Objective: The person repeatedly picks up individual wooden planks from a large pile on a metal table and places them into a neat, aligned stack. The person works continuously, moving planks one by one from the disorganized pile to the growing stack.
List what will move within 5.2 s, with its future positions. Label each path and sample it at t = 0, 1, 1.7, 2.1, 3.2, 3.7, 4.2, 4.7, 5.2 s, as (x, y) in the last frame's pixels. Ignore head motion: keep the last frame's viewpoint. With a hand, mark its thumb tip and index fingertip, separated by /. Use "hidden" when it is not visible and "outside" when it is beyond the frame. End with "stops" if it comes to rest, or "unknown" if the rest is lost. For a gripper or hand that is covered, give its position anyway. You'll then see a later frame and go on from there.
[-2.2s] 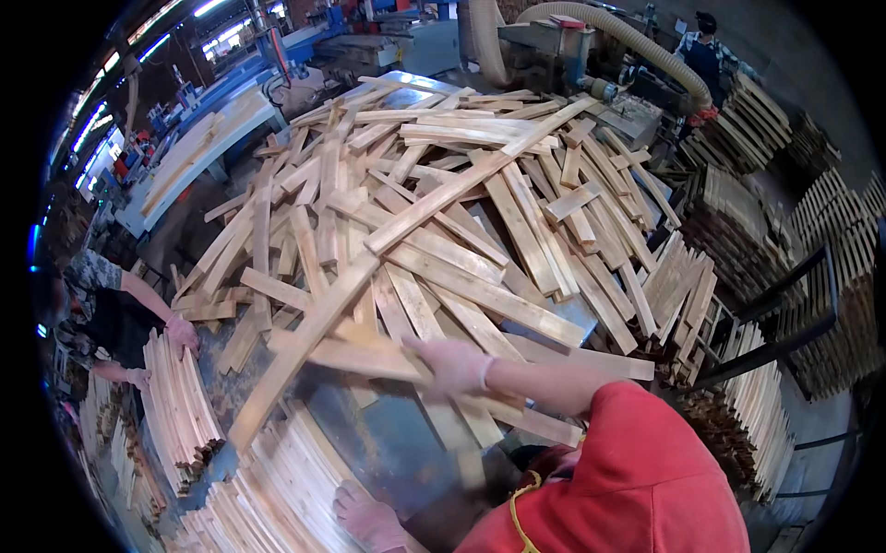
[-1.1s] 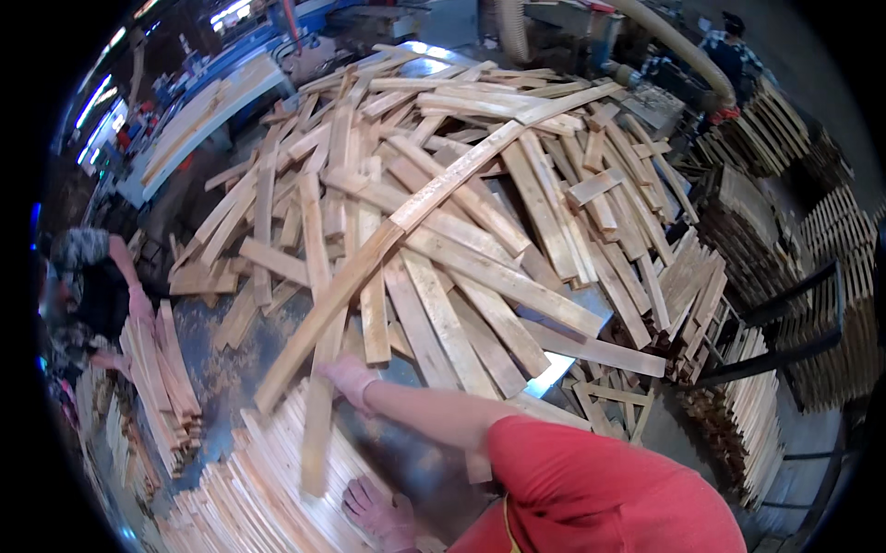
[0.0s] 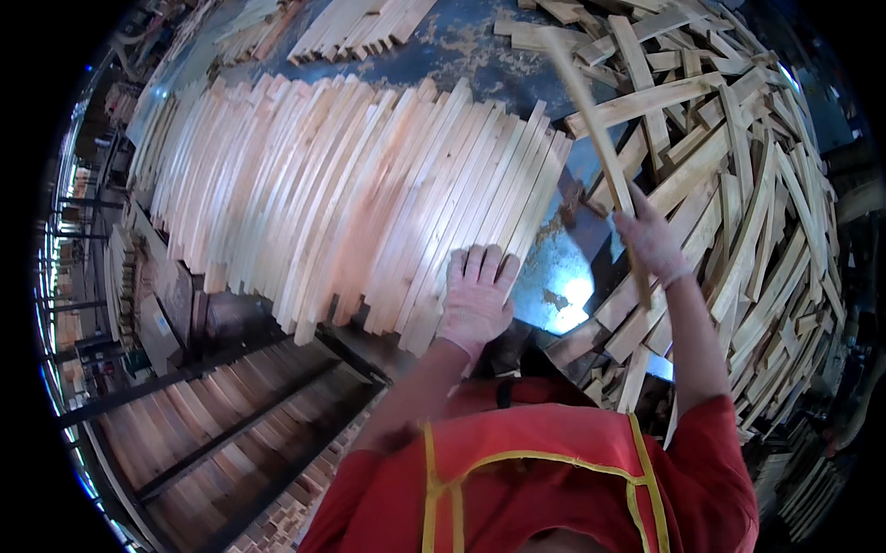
first bundle of pale wooden planks: hidden (531, 239) (628, 76) (530, 248) (488, 236) (496, 237) (477, 234) (501, 227) (516, 198)
left hand: (511, 300)/(513, 260) (484, 338)/(490, 322) (570, 145)/(517, 79) (464, 249)/(475, 200) (397, 363)/(402, 350) (453, 266)/(443, 216) (377, 307)/(360, 277) (412, 320)/(426, 323) (467, 303)/(439, 255)
right hand: (615, 218)/(619, 187) (582, 231)/(591, 218) (651, 151)/(665, 120) (576, 244)/(586, 215) (528, 279)/(530, 247) (540, 276)/(541, 244) (628, 216)/(631, 213) (532, 268)/(558, 244) (547, 275)/(541, 270)

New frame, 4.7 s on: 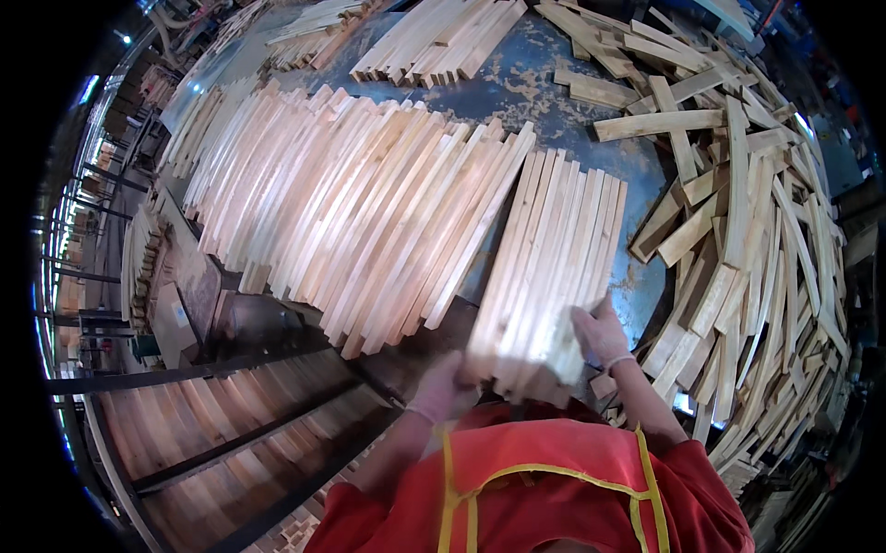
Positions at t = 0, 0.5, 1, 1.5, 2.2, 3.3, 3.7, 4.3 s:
first bundle of pale wooden planks: (550, 270) (566, 244) (527, 104) (421, 27) stops
pale wooden plank: hidden hidden hidden hidden (735, 154) (565, 258) (536, 259) (498, 227)
tan wooden plank: hidden hidden hidden hidden (747, 206) (598, 255) (576, 256) (506, 233)
left hand: (455, 352)/(467, 356) (515, 339)/(490, 292) (490, 180)/(474, 143) (402, 51)/(396, 59) (555, 211)/(563, 166) (473, 269)/(480, 240) (507, 311)/(511, 270) (488, 327)/(477, 283)
right hand: (575, 309)/(596, 288) (588, 316)/(579, 312) (557, 172)/(560, 168) (454, 38)/(463, 38) (711, 230)/(738, 213) (605, 283)/(631, 253) (556, 300)/(585, 266) (496, 296)/(497, 275)

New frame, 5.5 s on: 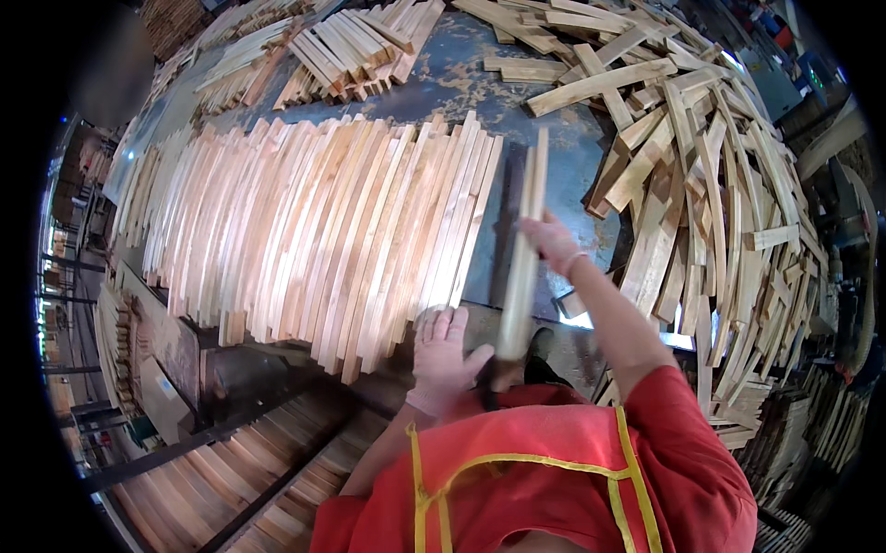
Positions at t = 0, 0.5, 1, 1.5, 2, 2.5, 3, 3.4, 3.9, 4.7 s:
pale wooden plank: (518, 249) (466, 229) hidden hidden hidden hidden hidden hidden hidden hidden
pale wooden plank: (530, 249) (505, 233) (505, 233) hidden hidden hidden hidden hidden hidden hidden
pale wooden plank: hidden (710, 180) (704, 179) (540, 210) (492, 230) (492, 230) hidden hidden hidden hidden
pale wooden plank: hidden hidden (643, 269) (651, 260) (616, 261) (497, 225) hidden hidden hidden hidden
yellowish wooden plank: hidden (635, 160) (635, 160) (635, 160) (635, 160) (625, 162) (516, 222) (510, 235) hidden hidden
pale wooden plank: hidden hidden hidden hidden hidden (618, 235) (609, 226) (616, 234) (519, 229) hidden
pale wooden plank: hidden hidden hidden hidden hidden hidden hidden hidden (625, 225) (532, 226)
left hand: (485, 350)/(460, 308) (488, 318)/(473, 279) (583, 320)/(584, 279) (521, 288)/(511, 250) (552, 309)/(532, 274) (493, 279)/(475, 241) (532, 285)/(514, 279) (502, 313)/(489, 277) (517, 310)/(503, 272) (517, 285)/(501, 248)
right hand: (518, 218)/(528, 213) (682, 235)/(701, 211) (704, 226)/(708, 219) (622, 260)/(644, 235) (631, 248)/(620, 242) (601, 179)/(593, 181) (586, 265)/(593, 250) (606, 237)/(627, 212) (613, 252)/(628, 221) (682, 205)/(688, 173)

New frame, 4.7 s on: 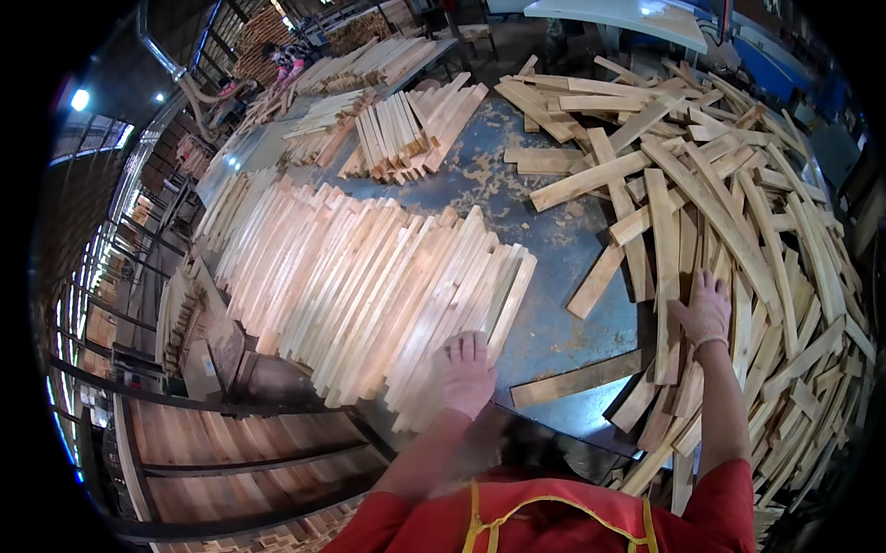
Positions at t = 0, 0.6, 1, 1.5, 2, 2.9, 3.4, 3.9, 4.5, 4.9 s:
tan wooden plank: (692, 325) (657, 382) (615, 311) (495, 348) hidden hidden hidden hidden hidden hidden
long pale wooden plank: hidden hidden hidden (589, 327) (746, 242) hidden hidden hidden hidden hidden
tan wooden plank: hidden hidden hidden hidden (538, 360) (520, 337) hidden hidden hidden hidden
tan wooden plank: hidden hidden hidden hidden (641, 291) (621, 335) (666, 275) stops
tan wooden plank: hidden hidden hidden hidden (589, 284) (589, 284) (581, 305) (529, 335) hidden hidden
pale wooden plank: hidden hidden hidden hidden hidden (539, 224) (539, 224) (486, 251) (516, 371) hidden
left hand: (494, 369)/(482, 333) (519, 413)/(516, 376) (555, 402)/(541, 357) (519, 465)/(523, 443) (505, 402)/(490, 369) (515, 417)/(503, 376) (511, 385)/(508, 351) (510, 417)/(501, 384) (416, 435)/(389, 411) (423, 430)/(427, 424)
right hand: (688, 308)/(701, 269) (635, 419)/(647, 402) (561, 419)/(557, 407) (611, 315)/(598, 307) (537, 379)/(546, 359) (601, 341)/(612, 320) (577, 300)/(577, 285) (565, 311)/(562, 278) (554, 434)/(576, 417) (560, 360)/(575, 338)

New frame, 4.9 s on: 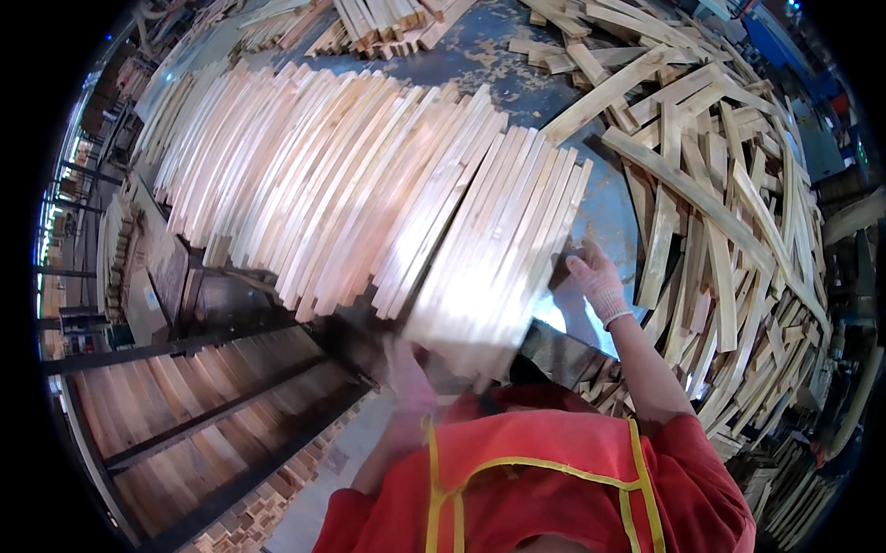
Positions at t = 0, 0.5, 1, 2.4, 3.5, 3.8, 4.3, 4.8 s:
second bundle of pale wooden planks: (501, 249) (544, 259) (635, 114) (495, 246) (508, 250) (506, 254) (479, 243) (517, 248)
left hand: (411, 339)/(411, 332) (517, 246)/(479, 236) (589, 167)/(551, 105) (383, 344)/(410, 352) (501, 282)/(484, 264) (482, 194)/(476, 196) (390, 332)/(384, 327) (439, 329)/(430, 316)
right hand: (570, 260)/(581, 239) (583, 235)/(596, 228) (695, 172)/(700, 140) (567, 273)/(564, 251) (564, 179)/(554, 138) (578, 264)/(591, 250) (494, 288)/(515, 263) (552, 293)/(572, 274)

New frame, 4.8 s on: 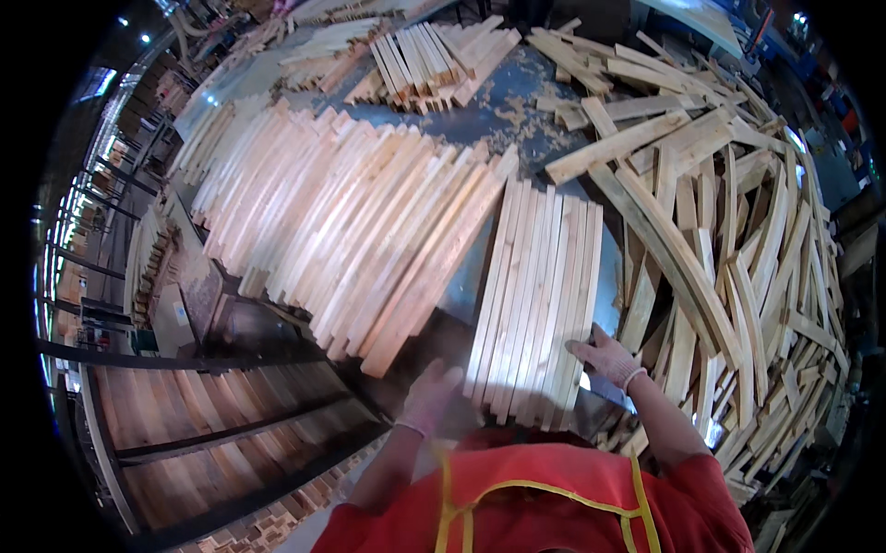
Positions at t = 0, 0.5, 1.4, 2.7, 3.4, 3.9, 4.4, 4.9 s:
second bundle of pale wooden planks: (536, 304) (535, 260) (408, 63) (411, 54) stops
left hand: (460, 379)/(452, 366) (497, 359)/(458, 311) (402, 87)/(395, 92) (324, 223)/(308, 220) (312, 222)/(295, 218) (318, 230)/(306, 227) stops
right hand: (567, 346)/(588, 328) (565, 332)/(560, 314) (456, 81)/(457, 66) (449, 286)/(460, 279) (430, 287)/(453, 285) (432, 287)/(452, 289) (438, 288)/(465, 289) (435, 287)/(459, 288)

